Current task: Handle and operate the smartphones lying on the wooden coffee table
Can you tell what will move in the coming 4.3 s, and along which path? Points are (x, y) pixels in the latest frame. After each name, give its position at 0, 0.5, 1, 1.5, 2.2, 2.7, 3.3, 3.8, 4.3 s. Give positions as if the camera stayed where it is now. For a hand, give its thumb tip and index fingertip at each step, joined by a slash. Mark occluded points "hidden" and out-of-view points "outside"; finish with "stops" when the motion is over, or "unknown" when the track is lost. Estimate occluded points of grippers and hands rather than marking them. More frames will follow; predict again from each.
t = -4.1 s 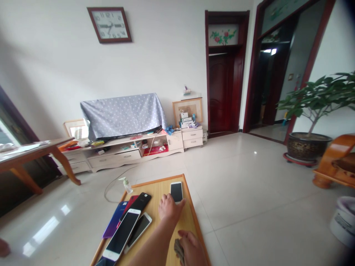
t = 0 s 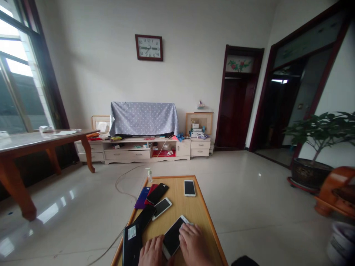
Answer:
large white smartphone with silver back: (175, 236) (177, 244) (175, 250) (175, 248) (175, 254) (173, 252) (176, 250) stops
small grey wiping cloth: hidden (176, 254) (175, 261) (172, 255) (182, 246) (176, 251) (167, 257) (166, 255) hidden
right hand: (183, 236)/(178, 230) outside/(163, 261) outside outside/(161, 261) (169, 259)/(167, 253) (174, 251)/(172, 245) outside/(155, 265) outside/(154, 263) outside/(155, 258)

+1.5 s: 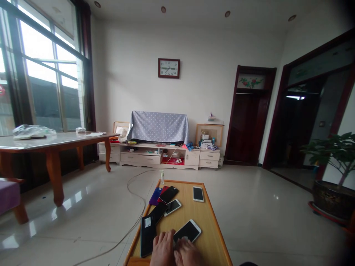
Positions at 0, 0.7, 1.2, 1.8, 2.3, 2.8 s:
small grey wiping cloth: (184, 239) (192, 235) (187, 237) (180, 239) (180, 237) hidden
right hand: (178, 250)/(175, 243) (181, 242)/(179, 240) (186, 237)/(183, 234) (176, 249)/(170, 244) (177, 248)/(170, 242) (177, 245)/(170, 238)

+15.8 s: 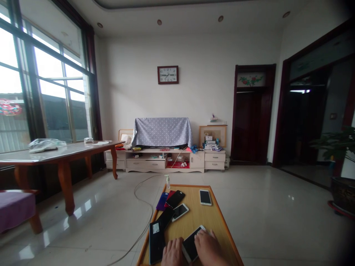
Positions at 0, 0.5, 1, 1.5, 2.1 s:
right hand: (196, 236)/(194, 238) (194, 237)/(191, 241) (187, 237)/(185, 243) (187, 245)/(184, 239) (196, 263)/(192, 249)

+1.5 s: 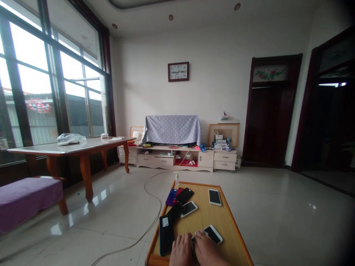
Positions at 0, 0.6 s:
right hand: (197, 242)/(193, 236) (206, 261)/(201, 247)

